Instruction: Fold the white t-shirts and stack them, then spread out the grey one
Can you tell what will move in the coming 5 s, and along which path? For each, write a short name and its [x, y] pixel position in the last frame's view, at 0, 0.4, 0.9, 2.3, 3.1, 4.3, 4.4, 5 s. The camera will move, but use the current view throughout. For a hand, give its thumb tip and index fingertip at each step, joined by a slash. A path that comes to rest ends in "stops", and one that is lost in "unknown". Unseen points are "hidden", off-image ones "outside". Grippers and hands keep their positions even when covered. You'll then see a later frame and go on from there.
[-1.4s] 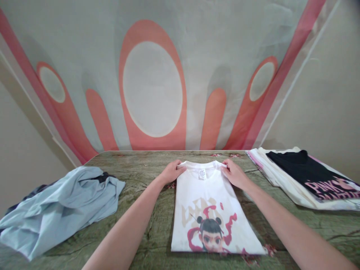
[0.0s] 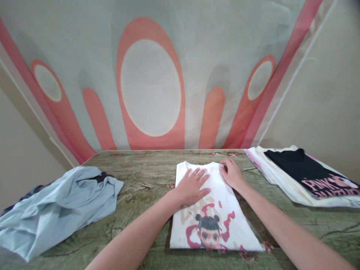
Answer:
white t-shirt with cartoon girl print: [206, 202] [206, 202] [207, 202] [207, 202] [201, 182] [201, 178] stops
left hand: [210, 191]/[211, 176] [209, 191]/[209, 178] [178, 163]/[179, 163] [202, 183]/[203, 171] [199, 169]/[198, 158] [219, 195]/[224, 184] [210, 186]/[213, 176] [203, 185]/[204, 174]
right hand: [222, 166]/[220, 162] [207, 178]/[208, 166] [223, 165]/[224, 160] [211, 173]/[209, 164] [204, 163]/[206, 155] [215, 156]/[214, 151] [221, 159]/[219, 155] [224, 192]/[223, 177]

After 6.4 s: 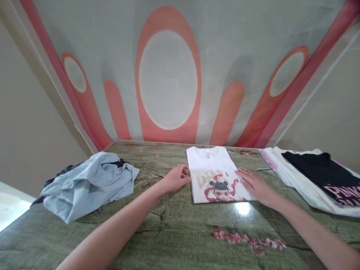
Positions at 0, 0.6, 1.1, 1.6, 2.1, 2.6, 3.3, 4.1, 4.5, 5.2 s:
white t-shirt with cartoon girl print: [215, 173] [215, 169] [215, 168] stops
left hand: [191, 179]/[191, 171] [203, 190]/[209, 180] [215, 210]/[218, 188] [212, 207]/[217, 189] [238, 200]/[240, 184] unknown
right hand: [243, 181]/[236, 173] [227, 198]/[222, 179] [226, 210]/[216, 187] [245, 213]/[233, 197] [249, 187]/[248, 189] [246, 182]/[244, 179] [240, 177]/[245, 184] [238, 164]/[239, 166] [238, 164]/[241, 167] [238, 160]/[238, 162]

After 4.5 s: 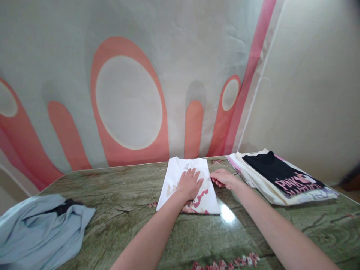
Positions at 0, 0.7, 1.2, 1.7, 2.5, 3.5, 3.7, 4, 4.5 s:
white t-shirt with cartoon girl print: [188, 184] [188, 184] [188, 184] [188, 184] [188, 184] [188, 184] [190, 187] [190, 187] [200, 189]
left hand: [203, 181]/[200, 173] [208, 184]/[207, 175] [210, 185]/[209, 175] [208, 187]/[207, 176] [215, 194]/[212, 182] [222, 226]/[224, 207] [189, 210]/[190, 194] [186, 217]/[184, 197] [203, 263]/[197, 222]
right hand: [210, 178]/[213, 181] [210, 173]/[210, 175] [209, 174]/[211, 177] [211, 175]/[211, 178] [218, 183]/[213, 183] [222, 191]/[213, 185] [213, 201]/[206, 186] [209, 216]/[201, 195] [222, 200]/[216, 185]

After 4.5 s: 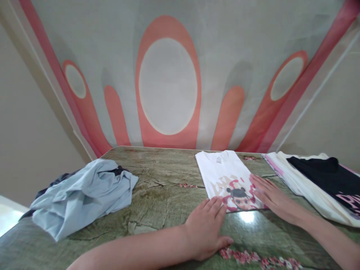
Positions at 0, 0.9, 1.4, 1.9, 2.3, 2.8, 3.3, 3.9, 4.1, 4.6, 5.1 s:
white t-shirt with cartoon girl print: [230, 179] [229, 178] [222, 193] [222, 196] [221, 196] [219, 197] [219, 196] [220, 194] [222, 194] [225, 195] [221, 195]
left hand: [238, 243]/[229, 207] [230, 228]/[224, 197] [221, 207]/[222, 194] [219, 208]/[218, 186] [217, 195]/[217, 181] [219, 175]/[217, 164] [216, 175]/[210, 161] [195, 158]/[196, 155] [194, 160]/[195, 156] [198, 165]/[197, 155] [200, 159]/[197, 155]
right hand: [255, 195]/[249, 179] [239, 211]/[230, 186] [234, 252]/[220, 206] [224, 185]/[219, 169] [219, 182]/[213, 171] [222, 177]/[219, 165] [224, 177]/[225, 164] [229, 171]/[231, 163] stops

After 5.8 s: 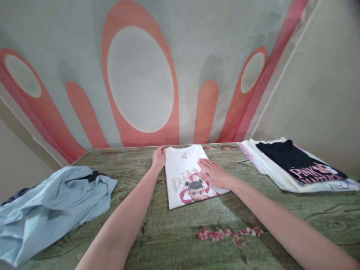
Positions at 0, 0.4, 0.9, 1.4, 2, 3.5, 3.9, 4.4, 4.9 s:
white t-shirt with cartoon girl print: [192, 173] [193, 169] [194, 170] [194, 169] [195, 170] [195, 166] stops
left hand: [167, 151]/[168, 146] [200, 178]/[202, 166] [181, 207]/[187, 187] [179, 211]/[182, 190] [174, 199]/[176, 189] [174, 193]/[174, 194] [177, 193]/[176, 198] [175, 198]/[178, 201] [182, 196]/[178, 204]
right hand: [201, 173]/[198, 162] [201, 171]/[199, 160] [207, 167]/[209, 158] [207, 169]/[209, 158] [215, 188]/[214, 172] [199, 183]/[195, 172] [192, 175]/[190, 168] [177, 174]/[178, 165] [178, 173]/[178, 164]

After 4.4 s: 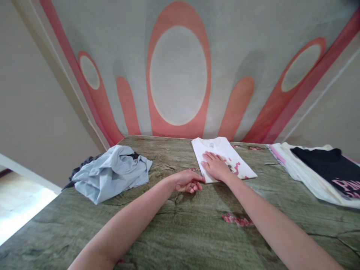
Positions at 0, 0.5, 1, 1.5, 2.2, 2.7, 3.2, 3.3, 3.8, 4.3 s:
left hand: [204, 181]/[206, 184] [209, 181]/[206, 186] [205, 180]/[201, 185] [194, 185]/[210, 184] [204, 184]/[202, 181] [206, 179]/[207, 176] [205, 178]/[202, 179] [203, 177]/[200, 179] [186, 165]/[193, 163] [231, 178]/[232, 168]
right hand: [204, 162]/[204, 155] [204, 162]/[204, 154] [204, 161]/[204, 154] [204, 161]/[205, 154] [204, 162]/[205, 154] [205, 162]/[205, 154] [205, 161]/[205, 154] [205, 162]/[205, 155] [229, 171]/[223, 164] [242, 168]/[238, 163]

